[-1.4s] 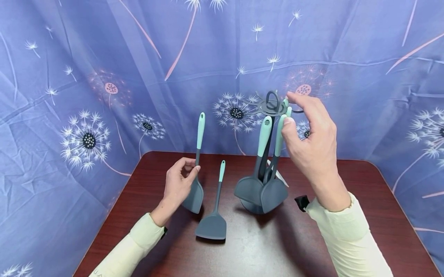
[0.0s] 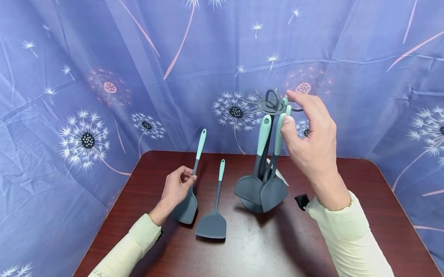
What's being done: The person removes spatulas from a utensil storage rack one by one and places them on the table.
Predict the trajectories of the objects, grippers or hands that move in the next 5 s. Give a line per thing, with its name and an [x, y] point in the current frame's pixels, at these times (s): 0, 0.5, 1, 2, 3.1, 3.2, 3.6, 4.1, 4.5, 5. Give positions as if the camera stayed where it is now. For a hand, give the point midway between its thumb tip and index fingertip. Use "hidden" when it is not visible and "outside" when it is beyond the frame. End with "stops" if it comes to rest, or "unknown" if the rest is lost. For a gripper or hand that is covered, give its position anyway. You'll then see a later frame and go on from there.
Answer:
grey spatula with mint handle: [194, 175] [194, 181] [195, 186] [195, 189] stops
left hand: [197, 175] [197, 182] [198, 187] [198, 191] [198, 193] [198, 193] [198, 193] [196, 192] [196, 188] [205, 181]

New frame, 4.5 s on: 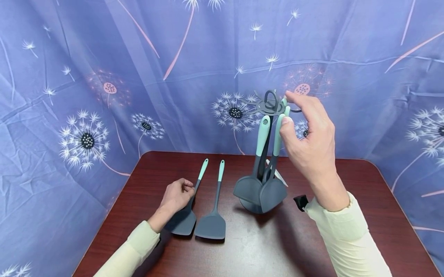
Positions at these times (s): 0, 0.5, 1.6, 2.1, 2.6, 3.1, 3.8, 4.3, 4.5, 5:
left hand: [195, 188] [205, 182] [226, 177] [237, 176] [248, 173] [254, 169] [262, 165] stops

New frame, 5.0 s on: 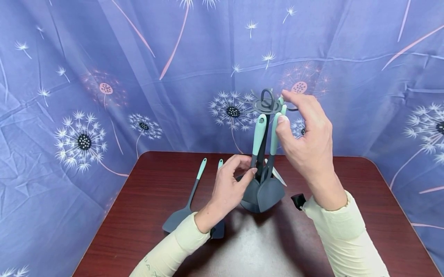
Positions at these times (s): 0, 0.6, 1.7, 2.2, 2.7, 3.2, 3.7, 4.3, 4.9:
grey spatula with mint handle: [254, 162] [253, 163] [251, 165] [250, 165] [246, 166] [240, 165] [231, 164] [222, 163] [213, 163]
left hand: [259, 166] [259, 166] [257, 168] [255, 169] [252, 169] [246, 169] [236, 168] [228, 167] [219, 166]

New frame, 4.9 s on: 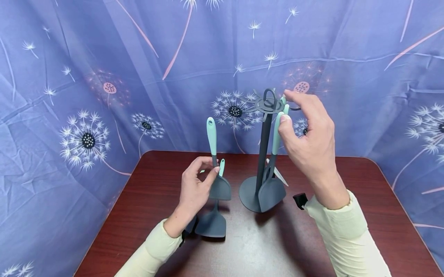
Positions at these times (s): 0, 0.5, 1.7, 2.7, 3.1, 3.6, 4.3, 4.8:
grey spatula with mint handle: [215, 162] [203, 161] [184, 157] [169, 159] [167, 162] [167, 166] [170, 174] [170, 177]
left hand: [221, 165] [210, 164] [188, 160] [172, 161] [169, 163] [169, 168] [172, 174] [172, 177]

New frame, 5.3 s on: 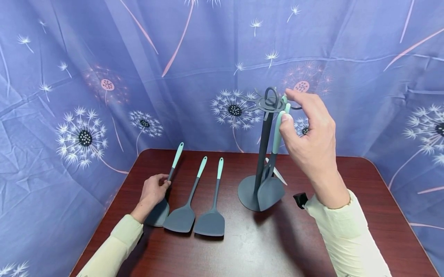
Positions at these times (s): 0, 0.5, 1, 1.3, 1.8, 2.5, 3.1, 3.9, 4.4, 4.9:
grey spatula with mint handle: [169, 178] [169, 182] [170, 183] [170, 184] [171, 184] [171, 185] [171, 185] [160, 220] stops
left hand: [171, 179] [171, 182] [172, 184] [172, 185] [172, 186] [171, 187] [171, 186] [178, 175] [185, 168] [193, 161]

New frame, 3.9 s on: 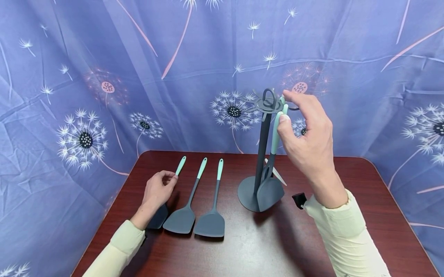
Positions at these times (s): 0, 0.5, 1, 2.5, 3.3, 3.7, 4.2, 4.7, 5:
left hand: [178, 176] [185, 169] [192, 162] [213, 137] [222, 122] [229, 112] [235, 104] [243, 97] [249, 94]

